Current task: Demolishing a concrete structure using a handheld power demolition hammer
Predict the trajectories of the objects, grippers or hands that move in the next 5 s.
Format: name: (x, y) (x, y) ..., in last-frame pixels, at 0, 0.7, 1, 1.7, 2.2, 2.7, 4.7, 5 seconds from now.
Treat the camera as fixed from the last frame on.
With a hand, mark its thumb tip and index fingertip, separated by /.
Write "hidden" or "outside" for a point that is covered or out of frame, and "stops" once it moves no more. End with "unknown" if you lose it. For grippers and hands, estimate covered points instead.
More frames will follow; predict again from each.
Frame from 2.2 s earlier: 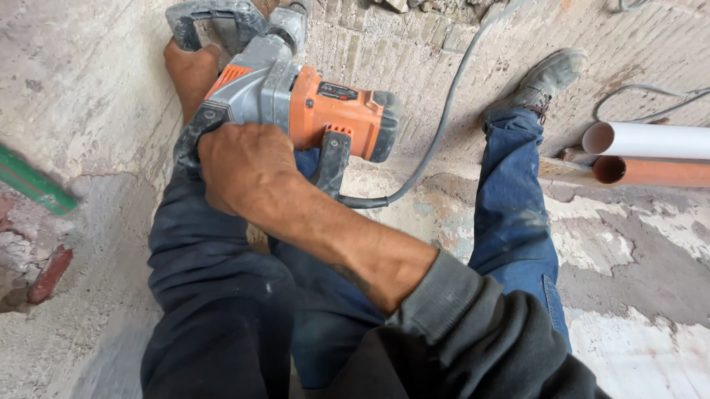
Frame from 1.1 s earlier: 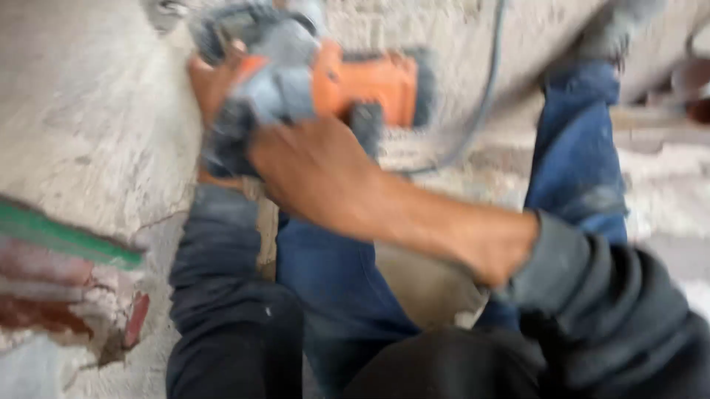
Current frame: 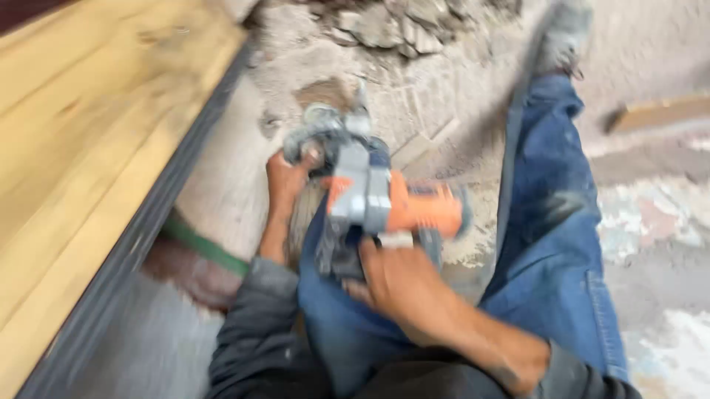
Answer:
orange and gray demolition hammer: (372, 197) (479, 190) (506, 165) (482, 169) (491, 108) (527, 143) (385, 17) (449, 106)
left hand: (309, 140)/(294, 133) (400, 158)/(388, 155) (424, 156)/(416, 155) (402, 163)/(397, 153) (413, 110)/(410, 116) (434, 124)/(428, 128) (384, 86)/(377, 98) (402, 125)/(402, 127)
right hand: (348, 268)/(367, 246) (490, 280)/(491, 235) (540, 234)/(539, 206) (510, 234)/(510, 209) (525, 158)/(537, 135) (536, 221)/(567, 184) (436, 155)/(434, 131) (490, 164)/(493, 139)

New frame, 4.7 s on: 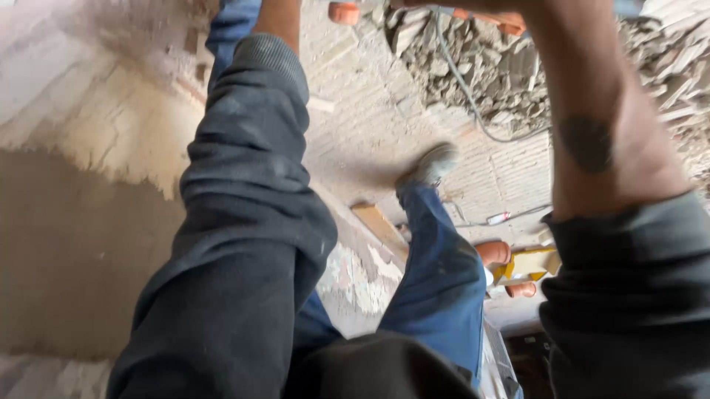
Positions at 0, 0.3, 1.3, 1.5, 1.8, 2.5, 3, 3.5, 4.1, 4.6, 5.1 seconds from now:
orange and gray demolition hammer: (483, 11) (415, 116) (278, 76) (276, 57) (282, 67) (356, 124) (392, 180) (415, 206) (406, 167) (491, 136) (390, 172)
left hand: (351, 21)/(325, 14) (353, 71)/(342, 71) outside/(200, 4) outside outside (279, 21)/(262, 16) (335, 106)/(312, 95) (382, 128)/(368, 117) (394, 93)/(381, 81) (402, 83)/(388, 86) (321, 103)/(302, 90)
right hand: (406, 138)/(436, 124) (397, 183)/(421, 172) (208, 133)/(202, 139) (197, 104)/(192, 108) (205, 115)/(200, 114) (324, 200)/(345, 182) (377, 266)/(389, 232) (385, 273)/(403, 254) (398, 211)/(407, 211) (491, 190)/(506, 184) (384, 252)/(401, 226)

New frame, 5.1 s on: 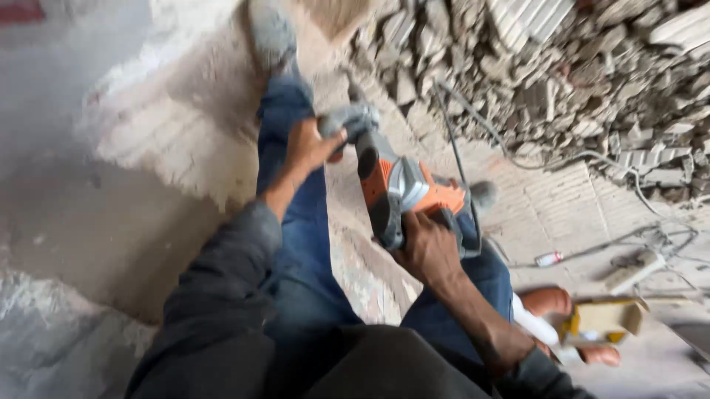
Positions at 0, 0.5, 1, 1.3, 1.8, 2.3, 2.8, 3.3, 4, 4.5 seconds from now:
orange and gray demolition hammer: (399, 184) (334, 120) (361, 113) (395, 74) (380, 209) (407, 195) (423, 125) (433, 197) (413, 73) (361, 82)
left hand: (344, 130)/(330, 122) (277, 78)/(272, 84) (298, 76)/(295, 75) (346, 71)/(337, 77) (365, 148)/(357, 137) (373, 131)/(360, 126) (376, 80)/(363, 78) (388, 143)/(376, 140) outside outside
right hand: (391, 251)/(407, 228) (274, 165)/(297, 155) (314, 142)/(349, 132) (416, 120)/(425, 89) (357, 274)/(377, 261) (381, 257)/(405, 247) (418, 171)/(437, 166) (412, 275)/(442, 257) (363, 116)/(404, 115) (288, 129)/(329, 121)

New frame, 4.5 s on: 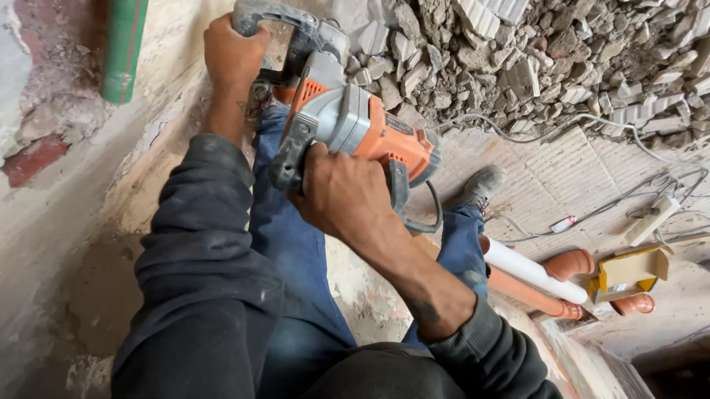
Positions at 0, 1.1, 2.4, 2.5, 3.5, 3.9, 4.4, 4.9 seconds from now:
orange and gray demolition hammer: (346, 120) (383, 127) (426, 99) (440, 71) (446, 90) (480, 154) (509, 187) (513, 126)
left hand: (264, 27)/(258, 32) (328, 63)/(316, 63) outside outside unknown
right hand: (290, 187)/(325, 171) (373, 194)/(382, 173) (402, 157)/(418, 154) (403, 120)/(426, 119) (432, 146)/(446, 140) (462, 210)/(471, 205) (496, 253)/(508, 236) (488, 181)/(496, 168)

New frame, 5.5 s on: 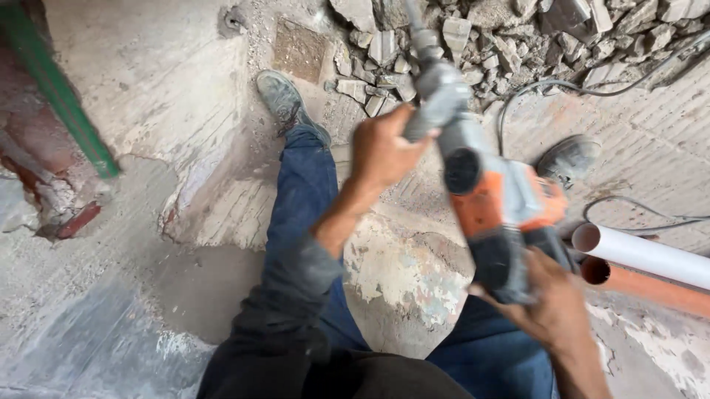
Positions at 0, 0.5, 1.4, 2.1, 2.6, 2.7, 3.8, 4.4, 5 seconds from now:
orange and gray demolition hammer: (497, 197) (326, 130) (274, 129) (272, 132) (273, 127) (275, 127) (274, 120) (301, 125) (489, 148)
left hand: (436, 131)/(422, 121) (242, 52)/(234, 55) (213, 16)/outside (215, 12)/outside (215, 15)/outside (217, 15)/outside (215, 9)/outside (247, 38)/(236, 18) (402, 118)/(398, 121)
right hand: (473, 295)/(505, 256) (267, 209)/(315, 182) (210, 195)/(254, 179) (214, 197)/(254, 181) (220, 197)/(255, 180) (219, 196)/(254, 179) (227, 185)/(257, 172) (278, 194)/(291, 183) (515, 234)/(525, 211)

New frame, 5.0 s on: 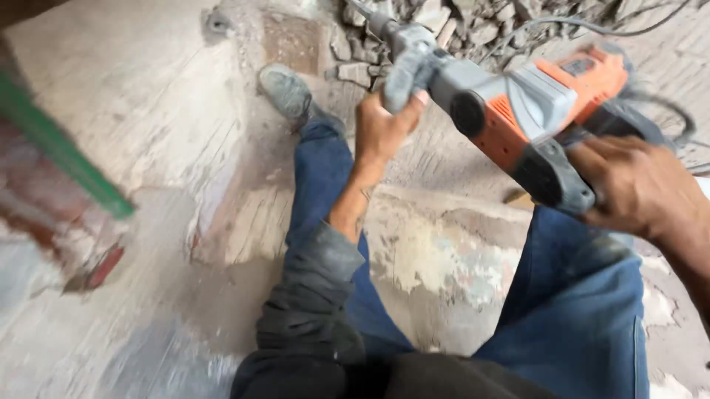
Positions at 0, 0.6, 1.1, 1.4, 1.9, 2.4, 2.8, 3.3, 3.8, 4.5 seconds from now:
orange and gray demolition hammer: (521, 109) (413, 183) (402, 121) (342, 62) (344, 40) (323, 30) (400, 52) (445, 115) (333, 31) (360, 7)
left hand: (415, 94)/(409, 98) (362, 134)/(346, 125) (317, 66)/(302, 55) outside outside outside outside (370, 73)/(351, 72) outside outside
right hand: (565, 200)/(573, 172) (412, 259)/(432, 230) (392, 222)/(430, 184) (303, 151)/(350, 123) (329, 141)/(352, 107) (320, 117)/(338, 97) (423, 120)/(428, 105) (447, 217)/(472, 180) (334, 112)/(344, 112) (386, 62)/(390, 47)

